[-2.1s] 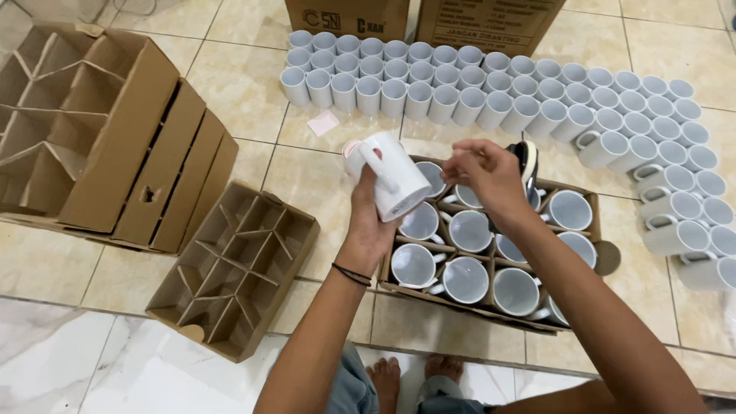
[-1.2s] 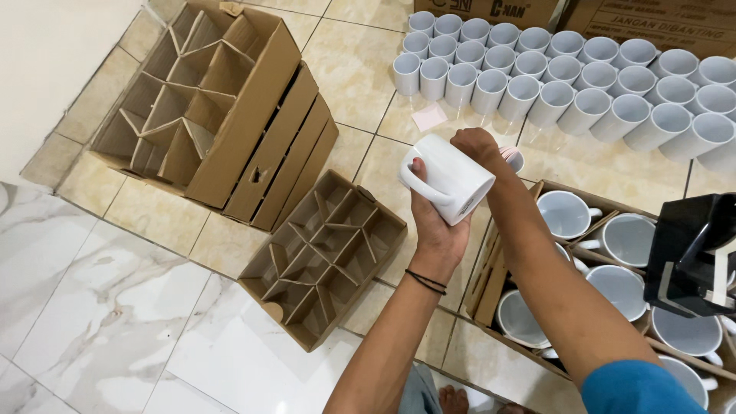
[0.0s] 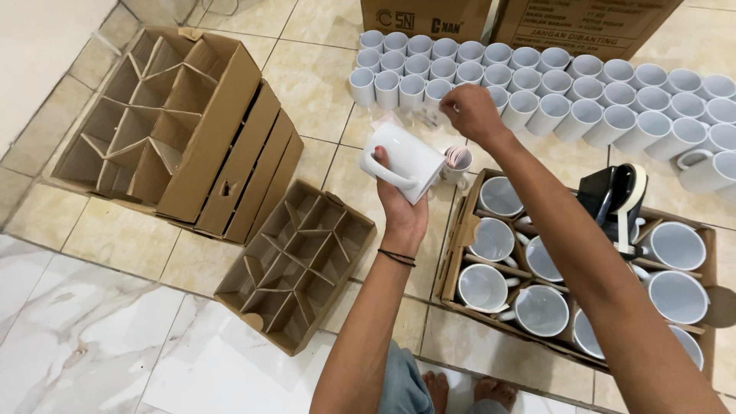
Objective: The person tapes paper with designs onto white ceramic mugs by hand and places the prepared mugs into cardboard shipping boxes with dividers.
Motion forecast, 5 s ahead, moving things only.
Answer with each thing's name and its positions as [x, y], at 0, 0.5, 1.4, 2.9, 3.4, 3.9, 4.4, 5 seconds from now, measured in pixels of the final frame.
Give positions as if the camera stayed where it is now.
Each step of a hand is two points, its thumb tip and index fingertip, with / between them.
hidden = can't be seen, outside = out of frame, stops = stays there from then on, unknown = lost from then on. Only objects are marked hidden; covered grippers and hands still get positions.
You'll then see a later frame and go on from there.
white ceramic mug: [404, 162] [517, 193] [578, 250] [580, 283] [589, 279] [594, 281] [592, 281] [599, 277]
pink design paper strip: [435, 113] [569, 197] [613, 238] [588, 259] [597, 257] [600, 261] [598, 262] [606, 258]
left hand: [374, 148]/[392, 142] [545, 221]/[499, 169] [600, 253]/[569, 215] [584, 263]/[574, 247] [579, 267]/[569, 231] [586, 275]/[578, 236] [581, 277]/[573, 239] [593, 273]/[584, 233]
right hand: [441, 113]/[439, 111] [578, 216]/[583, 215] [633, 270]/[623, 237] [635, 269]/[597, 259] [636, 289]/[628, 254] [635, 297]/[631, 256] [629, 302]/[630, 256] [732, 286]/[646, 245]

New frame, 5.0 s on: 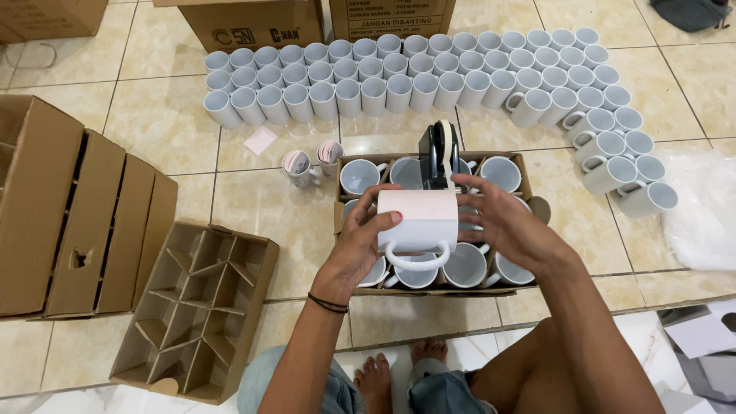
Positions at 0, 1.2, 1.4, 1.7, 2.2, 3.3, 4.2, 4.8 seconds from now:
white ceramic mug: [417, 223] [408, 211] [406, 210] [405, 211] [406, 207] [417, 211] [425, 207] [429, 209]
pink design paper strip: [419, 206] [407, 193] [405, 192] [404, 192] [412, 194] [422, 205] [428, 203] [432, 203]
left hand: [405, 222]/[402, 191] [392, 210]/[385, 184] [392, 209]/[385, 183] [393, 209]/[385, 183] [414, 220]/[386, 188] [423, 233]/[392, 196] [435, 235]/[396, 199] [441, 240]/[397, 203]
right hand: [495, 197]/[454, 184] [458, 198]/[471, 196] [455, 204]/[471, 203] [459, 209]/[474, 206] [453, 216]/[481, 223] [437, 233]/[475, 226] [441, 217]/[468, 186] [456, 233]/[477, 186]

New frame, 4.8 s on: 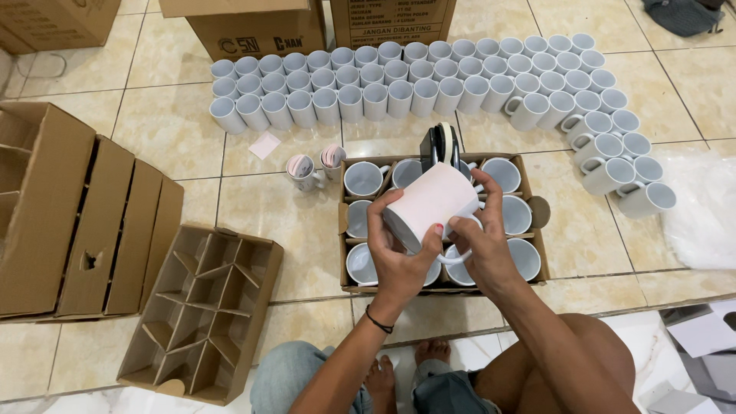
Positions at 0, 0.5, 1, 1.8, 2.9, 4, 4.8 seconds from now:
white ceramic mug: [431, 207] [433, 210] [431, 211] [432, 214] [427, 204] [396, 201] [396, 201]
pink design paper strip: [434, 201] [437, 205] [435, 206] [435, 210] [428, 209] [399, 205] [399, 205]
left hand: [443, 235]/[400, 201] [448, 239]/[402, 205] [444, 239]/[401, 205] [440, 241]/[403, 208] [396, 193]/[379, 158] [381, 188]/[380, 179] [382, 188]/[383, 179]
right hand: [457, 231]/[477, 185] [467, 226]/[481, 185] [456, 235]/[474, 184] [462, 234]/[470, 197] [463, 199]/[448, 191] [455, 194]/[456, 195] [458, 206]/[477, 205]

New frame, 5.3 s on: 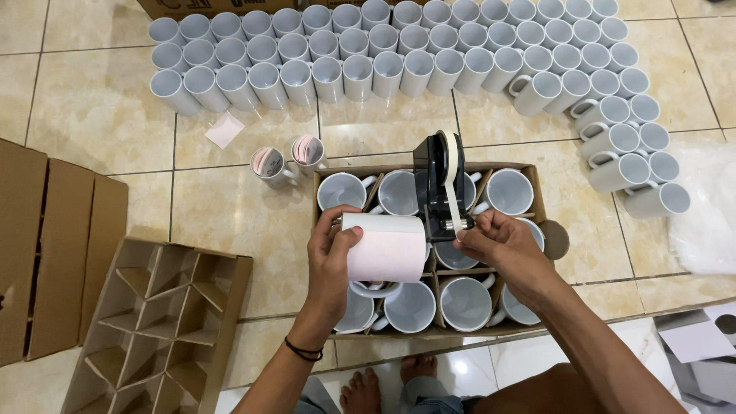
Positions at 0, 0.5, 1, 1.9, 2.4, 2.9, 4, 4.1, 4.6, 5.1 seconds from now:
white ceramic mug: [383, 247] [385, 251] [395, 301] [394, 312] [396, 307] [397, 311] [397, 308] [397, 307] stops
pink design paper strip: [386, 255] [386, 257] [397, 308] [397, 319] stops
left hand: [361, 235]/[363, 214] [364, 235]/[367, 215] [409, 272]/[413, 262] [416, 287]/[414, 273] [411, 284]/[418, 266] [409, 286]/[419, 269] [411, 277]/[425, 258] [412, 278]/[426, 259] [414, 281]/[429, 260] [418, 282]/[431, 260]
right hand: [458, 240]/[482, 238] [468, 251]/[483, 243] [429, 299]/[453, 286] [420, 307]/[443, 293] [421, 300]/[452, 285] [419, 302]/[452, 283] [418, 299]/[436, 278] [421, 304]/[437, 278] [424, 291]/[442, 265] [429, 300]/[442, 269]

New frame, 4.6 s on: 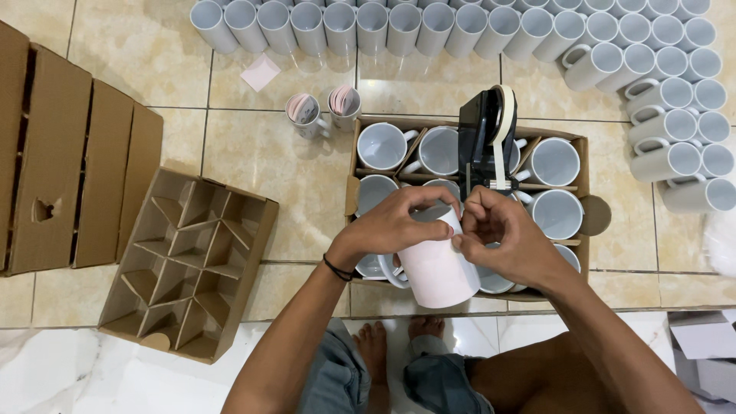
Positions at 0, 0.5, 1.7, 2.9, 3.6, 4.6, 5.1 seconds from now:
white ceramic mug: [437, 260] [437, 261] [453, 244] [458, 205] [465, 189] [488, 208] [412, 203]
pink design paper strip: [435, 269] [435, 270] [451, 254] [463, 190] [456, 221] [472, 226] [401, 215]
left hand: [454, 235]/[469, 218] [458, 236]/[471, 219] [455, 226]/[473, 196] [450, 186]/[441, 180] [443, 231]/[427, 133] [515, 268]/[461, 146] [294, 205]/[276, 188]
right hand: [460, 248]/[482, 225] [464, 257]/[482, 228] [460, 230]/[431, 209] [503, 194]/[451, 206] [521, 174]/[450, 208] [494, 265]/[514, 165] [412, 262]/[453, 172]

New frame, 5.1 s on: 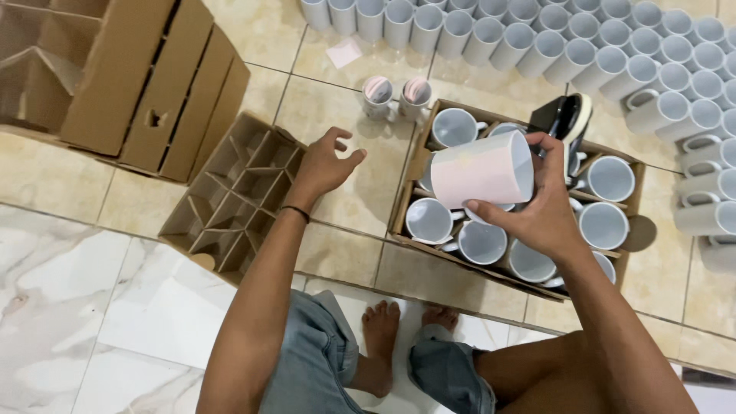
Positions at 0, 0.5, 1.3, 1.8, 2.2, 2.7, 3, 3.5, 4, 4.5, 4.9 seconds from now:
white ceramic mug: [482, 173] [321, 188] [350, 185] stops
pink design paper strip: [475, 176] [304, 192] hidden hidden hidden hidden hidden hidden hidden hidden hidden
empty cardboard divider tray: [239, 198] [244, 200] [245, 196] [247, 189] [259, 147] [402, 46] [457, 43] [325, 32] [379, 39] [576, 130] [573, 173]
black tape dispenser: [560, 132] [560, 132] [560, 132] [560, 132] [560, 132] [560, 132] [560, 132] [560, 132] [591, 135] outside outside
left hand: [367, 160]/[351, 145] [312, 232]/[308, 201] [306, 231]/[308, 202] [308, 223]/[308, 193] [322, 193]/[321, 158] [334, 152]/[252, 123] [301, 120]/[302, 123] [216, 129]/[231, 120] [252, 126]/[265, 119] [409, 157]/[413, 147] [421, 197]/[421, 184]
right hand: [476, 217]/[530, 148] [314, 223]/[338, 164] [340, 205]/[361, 175] [327, 210]/[365, 164] [337, 160]/[337, 142] [487, 120]/[511, 104] [516, 119]/[549, 105] [515, 169]/[618, 149] [556, 164]/[608, 166] outside outside

